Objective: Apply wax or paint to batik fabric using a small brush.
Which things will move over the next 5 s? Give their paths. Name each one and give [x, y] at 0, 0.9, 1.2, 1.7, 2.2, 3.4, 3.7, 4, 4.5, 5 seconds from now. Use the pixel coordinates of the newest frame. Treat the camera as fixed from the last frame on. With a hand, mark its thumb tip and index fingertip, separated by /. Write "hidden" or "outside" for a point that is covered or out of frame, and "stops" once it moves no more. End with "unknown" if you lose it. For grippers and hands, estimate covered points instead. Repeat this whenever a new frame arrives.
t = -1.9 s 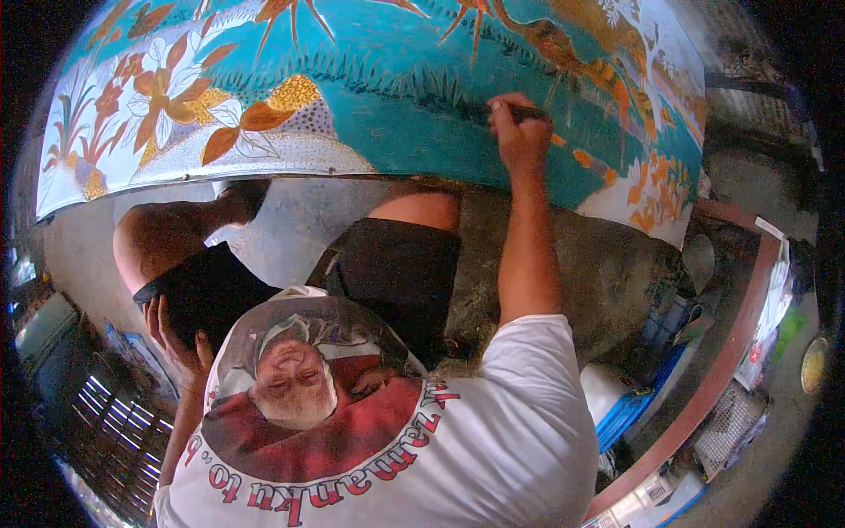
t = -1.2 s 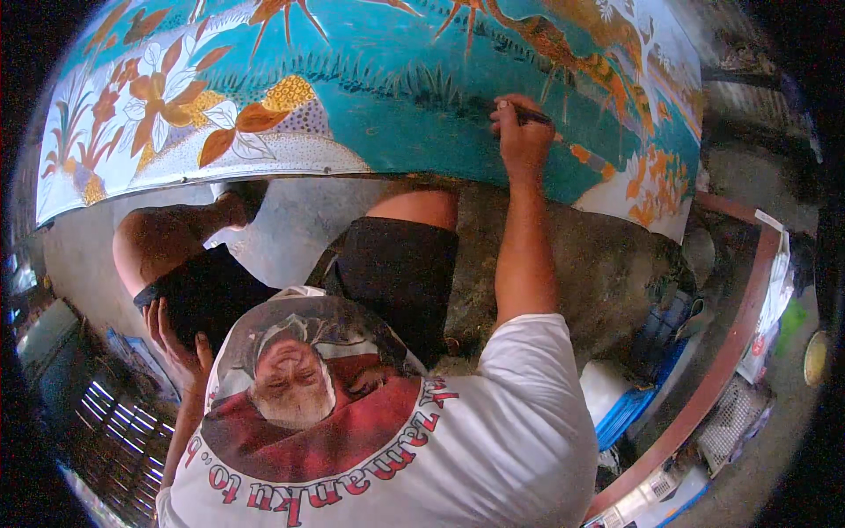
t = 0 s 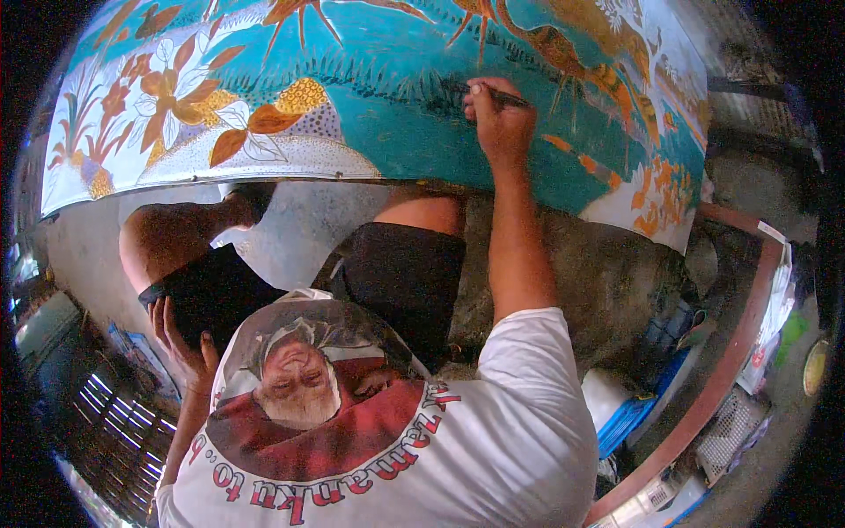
small dark paintbrush: [491, 92] [531, 113] [547, 131] [536, 137] [543, 134] [568, 214] [586, 292] [561, 351] [558, 302] [543, 201]
right hand: [477, 85]/[472, 83] [526, 104]/[521, 104] [544, 121]/[538, 120] [523, 126]/[519, 125] [537, 125]/[532, 124] [594, 237]/[581, 223] [595, 295]/[590, 285] [567, 356]/[566, 353] [532, 377]/[527, 374] [569, 383]/[566, 374]

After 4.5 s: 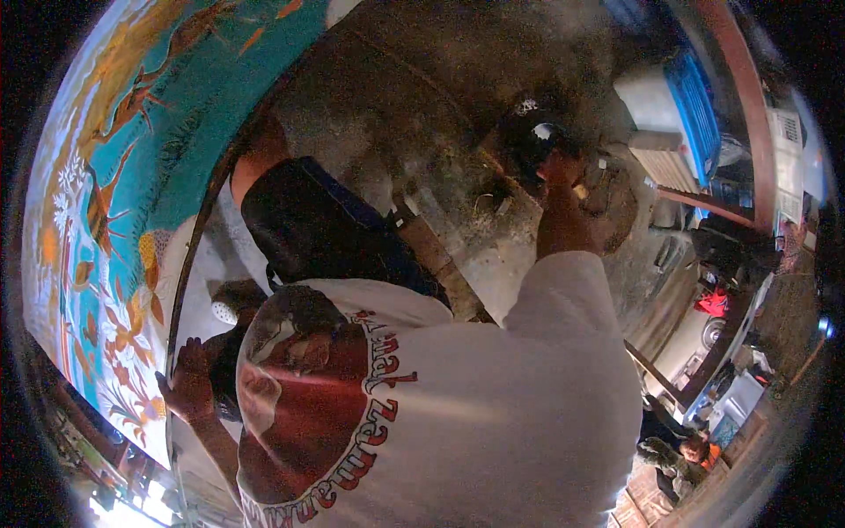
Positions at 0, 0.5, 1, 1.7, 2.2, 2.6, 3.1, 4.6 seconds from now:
small dark paintbrush: [444, 72] [276, 72] [121, 126] [108, 182] [92, 209] [98, 245] [103, 249] [107, 242]
left hand: [158, 371]/[185, 345] [154, 389]/[185, 343] [157, 402]/[178, 351] [190, 370]/[216, 341] [271, 291]/[271, 288] [272, 295]/[278, 286] [272, 292]/[279, 277] [265, 291]/[272, 283]
right hand: [560, 143]/[557, 146] [575, 106]/[563, 103] [139, 95]/[133, 106] [105, 170]/[107, 172] [85, 195]/[88, 196] [102, 242]/[95, 237] [112, 251]/[102, 244] [111, 237]/[104, 232]

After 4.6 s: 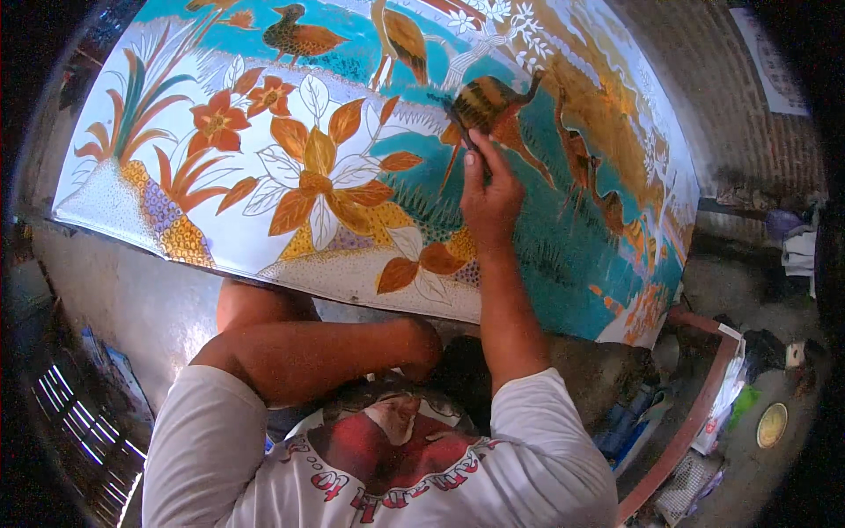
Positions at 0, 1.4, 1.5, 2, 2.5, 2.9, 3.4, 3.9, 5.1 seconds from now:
small dark paintbrush: [466, 135] [435, 128] [440, 120] [421, 123] [427, 128] [445, 124] [444, 129] [466, 123] [473, 126]
right hand: [478, 154]/[481, 133] [453, 149]/[450, 126] [456, 146]/[453, 124] [438, 142]/[432, 122] [451, 142]/[446, 124] [460, 138]/[457, 119] [466, 146]/[463, 128] [474, 138]/[472, 124] [493, 139]/[490, 125]

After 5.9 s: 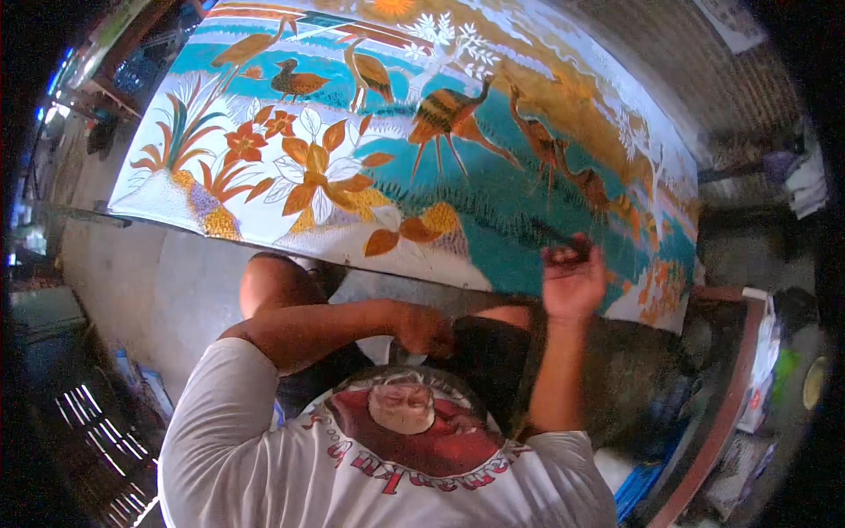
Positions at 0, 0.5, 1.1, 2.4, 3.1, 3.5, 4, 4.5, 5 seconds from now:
small dark paintbrush: [556, 238] [599, 338] hidden [627, 341] [465, 121] [508, 141] [537, 196] [484, 175] [479, 165]
left hand: [446, 360]/[430, 352] outside outside/[637, 521] [333, 252]/[358, 244] [332, 271]/[361, 253] [332, 268]/[358, 253] [329, 249]/[360, 242] [343, 254]/[367, 253] [344, 258]/[367, 255]
right hand: [596, 251]/[580, 239] [613, 356]/[608, 345] [586, 441]/[585, 432] [631, 362]/[629, 350] [489, 122]/[478, 119] [533, 157]/[523, 149] [548, 215]/[548, 202] [484, 177]/[486, 166] [473, 165]/[477, 155]

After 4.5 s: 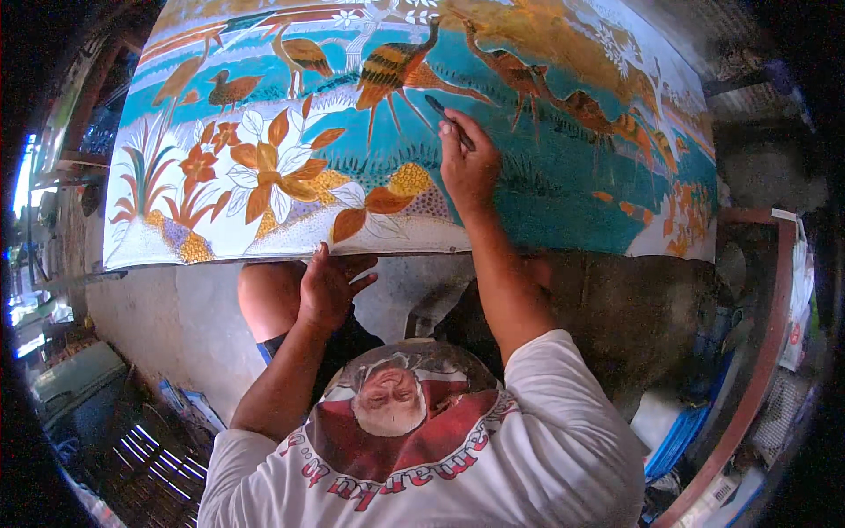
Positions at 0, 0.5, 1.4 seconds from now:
small dark paintbrush: [449, 121] [441, 112] [493, 126]
right hand: [449, 124]/[449, 112] [434, 114]/[436, 102] [491, 128]/[492, 119]

